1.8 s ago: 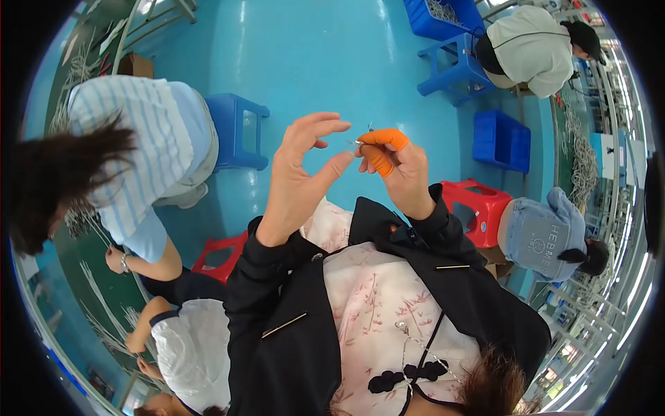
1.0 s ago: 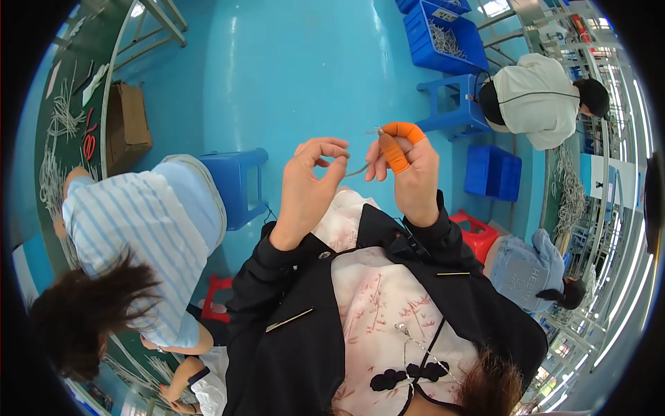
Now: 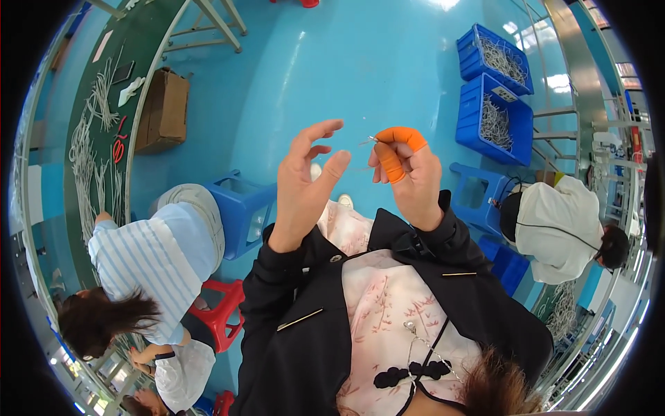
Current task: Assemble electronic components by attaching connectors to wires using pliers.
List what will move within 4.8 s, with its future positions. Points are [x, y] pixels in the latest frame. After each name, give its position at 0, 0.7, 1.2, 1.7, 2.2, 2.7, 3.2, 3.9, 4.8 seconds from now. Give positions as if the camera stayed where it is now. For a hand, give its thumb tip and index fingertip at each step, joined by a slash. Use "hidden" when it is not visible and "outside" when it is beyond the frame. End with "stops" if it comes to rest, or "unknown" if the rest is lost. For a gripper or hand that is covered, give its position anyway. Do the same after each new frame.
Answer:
grey cable with connector: [372, 156] [299, 13] outside outside outside outside [160, 7] [155, 4] outside
left hand: [348, 154]/[345, 138] [294, 22]/[291, 15] outside outside outside [195, 23]/[193, 23] [150, 9]/[152, 10] [151, 8]/[148, 4] outside
right hand: [381, 149]/[379, 140] [304, 13]/[305, 13] outside outside outside [205, 11]/[200, 11] [160, 4]/[160, 7] [162, 2]/[159, 1] outside

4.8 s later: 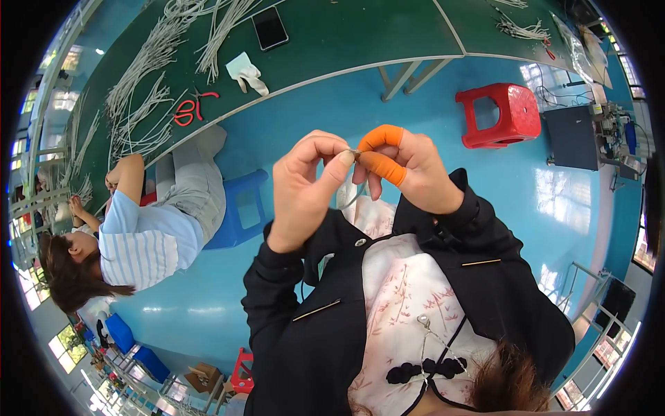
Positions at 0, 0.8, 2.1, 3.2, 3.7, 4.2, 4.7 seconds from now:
grey cable with connector: [359, 189] [360, 162] [359, 180] [363, 142] [363, 167] [362, 153] [359, 152]
left hand: [350, 158]/[347, 154] [356, 170]/[350, 151] [352, 198]/[353, 194] [339, 152]/[337, 128] [358, 162]/[359, 156] [358, 156]/[356, 157] [350, 148]/[349, 147]
right hand: [363, 166]/[357, 162] [368, 163]/[367, 156] [371, 197]/[369, 189] [374, 146]/[369, 138] [371, 166]/[370, 155] [374, 159]/[366, 159] [368, 161]/[363, 156]

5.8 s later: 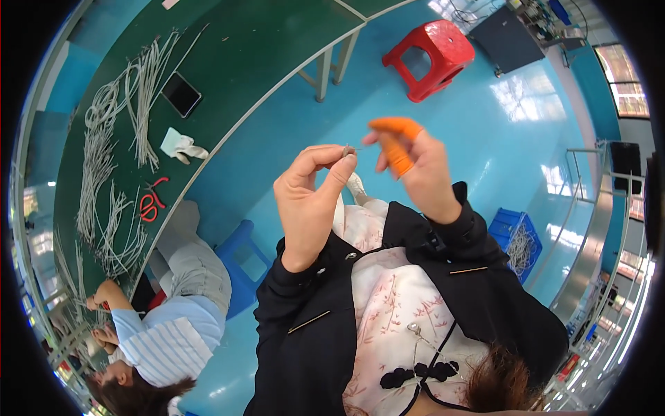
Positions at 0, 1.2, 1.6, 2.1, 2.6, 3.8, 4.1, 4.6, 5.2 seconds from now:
grey cable with connector: [348, 153] [485, 60] [482, 30] outside outside outside outside outside outside
left hand: [350, 161]/[350, 154] [483, 60]/[482, 59] [480, 28]/[486, 37] outside outside outside outside outside outside
right hand: [383, 141]/[369, 134] [489, 48]/[472, 49] [489, 23]/[472, 25] outside outside outside outside outside outside

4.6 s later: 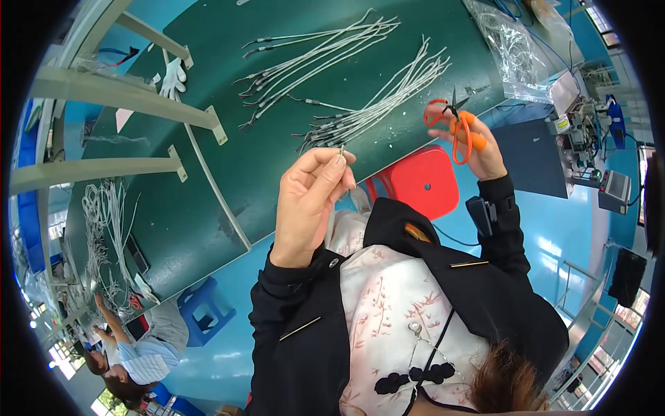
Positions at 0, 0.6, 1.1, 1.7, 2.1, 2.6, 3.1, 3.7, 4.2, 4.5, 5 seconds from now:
grey cable with connector: [342, 152] [287, 186] [290, 193] [294, 192] [297, 195] [295, 197] [293, 196] [270, 206] [257, 225] [267, 222] [290, 220]
orange-handled scissors: [453, 121] [352, 192] [315, 217] [322, 211] [319, 209] [320, 210] [318, 210] [297, 168] [265, 195] stops
left hand: [339, 160]/[351, 158] [285, 192]/[289, 184] [292, 200]/[290, 189] [297, 199]/[295, 188] [294, 201]/[300, 192] [294, 205]/[302, 195] [290, 204]/[294, 194] [267, 215]/[281, 208] [254, 232]/[256, 227] [264, 229]/[262, 225] [283, 238]/[282, 224]
right hand: [461, 128]/[447, 118] [349, 197]/[356, 167] [326, 225]/[328, 182] [332, 221]/[334, 178] [336, 211]/[336, 177] [340, 212]/[336, 182] [328, 221]/[335, 185] [309, 175]/[307, 162] [281, 188]/[269, 179] [282, 215]/[268, 212] [306, 220]/[301, 215]

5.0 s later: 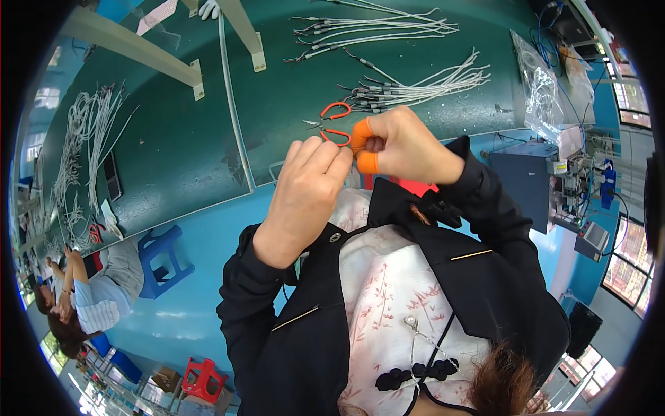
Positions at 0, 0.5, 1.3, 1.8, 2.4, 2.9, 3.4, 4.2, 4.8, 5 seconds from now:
grey cable with connector: [351, 152] [355, 161] [325, 133] [326, 141] [343, 164] [329, 156] [346, 138] [367, 44] [375, 41] [375, 41]
left hand: [336, 171]/[345, 153] [344, 161]/[349, 152] [319, 136]/[333, 127] [312, 146]/[313, 134] [312, 149]/[318, 142] [311, 148]/[317, 141] [330, 156]/[334, 142] [305, 63]/[301, 65] [350, 36]/[345, 30] [403, 74]/[401, 68]
right hand: [367, 158]/[364, 150] [363, 152]/[359, 165] [339, 144]/[329, 138] [340, 147]/[348, 135] [348, 160]/[336, 159] [339, 160]/[337, 152] [358, 112]/[348, 111] [437, 39]/[433, 37] [486, 70]/[480, 70] [487, 81]/[480, 80]

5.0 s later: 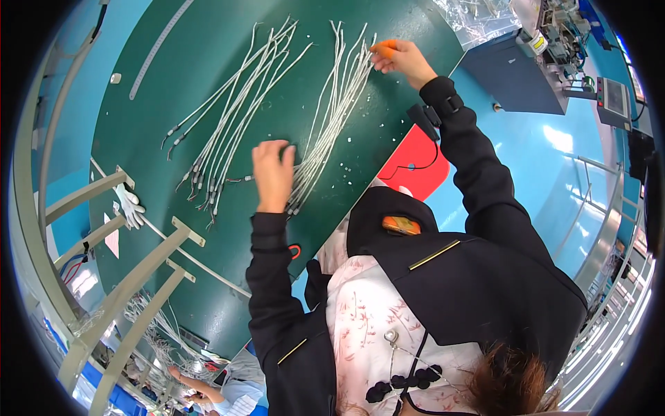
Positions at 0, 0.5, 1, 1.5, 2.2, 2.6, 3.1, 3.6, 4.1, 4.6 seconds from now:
orange-handled scissors: [293, 252] [293, 252] [293, 252] [293, 252] [293, 252] [293, 252] [293, 252] [293, 252] [279, 237] [249, 323]
grey cable with connector: [308, 146] [293, 130] [279, 107] [301, 124] [254, 301] [243, 346] [256, 361] [276, 371] [272, 371] [269, 368]
left hand: [288, 149]/[282, 144] [294, 148]/[289, 151] [289, 159]/[284, 155] [279, 190]/[271, 187] [239, 332]/[236, 310] [245, 349]/[243, 341] [258, 359]/[259, 353] [248, 357]/[249, 351] [241, 357]/[243, 354] [239, 355]/[239, 352]
right hand: [378, 48]/[372, 51] [358, 97]/[353, 98] [284, 125]/[274, 124] [289, 146]/[270, 146] [275, 328]/[271, 327] [251, 343]/[228, 329] [251, 356]/[249, 354] [265, 255]/[258, 248] [285, 230]/[274, 227] [260, 328]/[242, 313]

